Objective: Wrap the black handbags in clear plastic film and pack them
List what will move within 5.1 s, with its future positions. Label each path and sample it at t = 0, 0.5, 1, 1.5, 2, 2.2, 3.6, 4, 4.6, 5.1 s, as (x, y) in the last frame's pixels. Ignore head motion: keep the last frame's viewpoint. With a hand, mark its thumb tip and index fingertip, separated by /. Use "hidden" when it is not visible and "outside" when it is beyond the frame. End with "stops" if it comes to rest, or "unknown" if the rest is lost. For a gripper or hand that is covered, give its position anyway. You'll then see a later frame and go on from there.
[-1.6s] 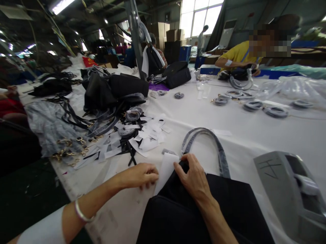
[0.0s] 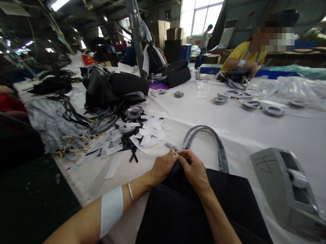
black handbag: (199, 210) (198, 213) (200, 214) (201, 218) (201, 219) (200, 219) (196, 223) (204, 224) (204, 222) (199, 231)
left hand: (176, 157)/(175, 156) (169, 163)/(168, 164) (175, 166)/(170, 169) (168, 164)/(166, 167) (170, 165)/(169, 166) (171, 163)/(170, 163) (149, 225)/(156, 236) unknown
right hand: (179, 156)/(178, 155) (179, 163)/(174, 153) (180, 161)/(175, 151) (179, 160)/(176, 160) (180, 158)/(177, 158) (175, 162)/(170, 162) (173, 163)/(170, 164) (172, 162)/(170, 158) (172, 161)/(172, 160) (236, 183)/(233, 174)

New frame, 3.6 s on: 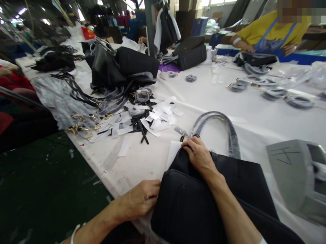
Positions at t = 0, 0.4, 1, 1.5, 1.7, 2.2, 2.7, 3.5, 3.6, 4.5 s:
black handbag: (210, 200) (216, 201) (214, 199) (211, 206) (211, 205) (212, 204) (204, 204) (208, 204) (210, 206) (206, 202)
right hand: (185, 146)/(182, 147) (185, 145)/(183, 141) (184, 144)/(184, 143) (257, 169)/(252, 160) (275, 192)/(273, 185) (263, 188)/(268, 181) (251, 187)/(260, 176) (190, 166)/(193, 152) (191, 166)/(193, 152) (221, 184)/(222, 172)

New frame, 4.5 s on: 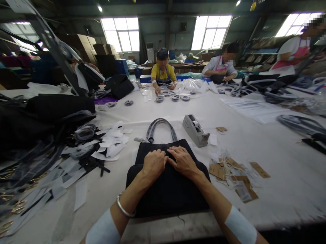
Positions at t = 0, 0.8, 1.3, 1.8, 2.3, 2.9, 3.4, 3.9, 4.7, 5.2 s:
black handbag: (167, 176) (171, 178) (171, 175) (169, 176) (167, 177) (169, 177) (171, 178) (164, 172) (155, 159) (162, 160)
coiled plastic-wrapped shoulder strap: (85, 131) (85, 131) (85, 131) (85, 131) (85, 131) (85, 131) (85, 131) (85, 131) (87, 131) (157, 131)
left hand: (165, 158)/(162, 159) (172, 162)/(165, 168) (169, 145)/(167, 143) (168, 142)/(164, 143) (167, 141)/(163, 144) (167, 141)/(164, 144) (167, 142)/(164, 144) (164, 151)/(165, 149) (82, 134)/(79, 131) (152, 126)/(153, 123)
right hand: (168, 159)/(167, 152) (175, 160)/(181, 165) (176, 159)/(181, 165) (186, 157)/(185, 154) (195, 168)/(199, 157) (214, 214)/(213, 226) unknown

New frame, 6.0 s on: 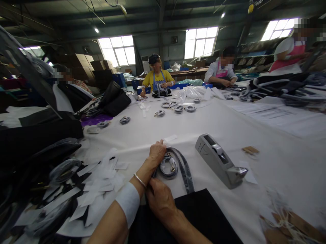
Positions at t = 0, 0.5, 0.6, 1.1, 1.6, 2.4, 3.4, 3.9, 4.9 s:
black handbag: (183, 220) (180, 221) (183, 220) (178, 211) (179, 208) (171, 213) (183, 215) (181, 214) (167, 212)
coiled plastic-wrapped shoulder strap: (168, 167) (168, 167) (168, 167) (168, 167) (168, 167) (168, 167) (168, 167) (168, 167) (167, 159)
right hand: (150, 188)/(144, 188) (151, 188)/(145, 188) (150, 188)/(144, 188) (172, 153)/(170, 149) (176, 148)/(173, 148) (169, 151)/(169, 150) (166, 148)/(166, 149) (171, 161)/(168, 158) (168, 154)/(168, 149)

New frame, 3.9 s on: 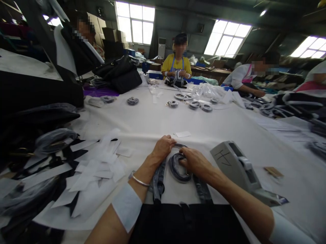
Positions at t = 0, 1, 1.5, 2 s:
black handbag: (186, 224) (166, 213) (167, 191) (176, 217)
coiled plastic-wrapped shoulder strap: (180, 167) (179, 157) stops
left hand: (175, 143)/(177, 144) (179, 149)/(177, 145) (179, 149)/(180, 152) (176, 151)/(177, 150)
right hand: (182, 160)/(178, 156) (178, 150)/(178, 145) unknown

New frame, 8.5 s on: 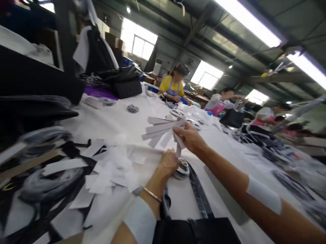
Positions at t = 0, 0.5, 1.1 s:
black handbag: (196, 232) (193, 225) (194, 227)
bunch of white cardboard strips: (164, 131) (200, 140) (191, 152)
right hand: (174, 129)/(177, 125) (204, 144)/(201, 141) (197, 166)/(196, 165)

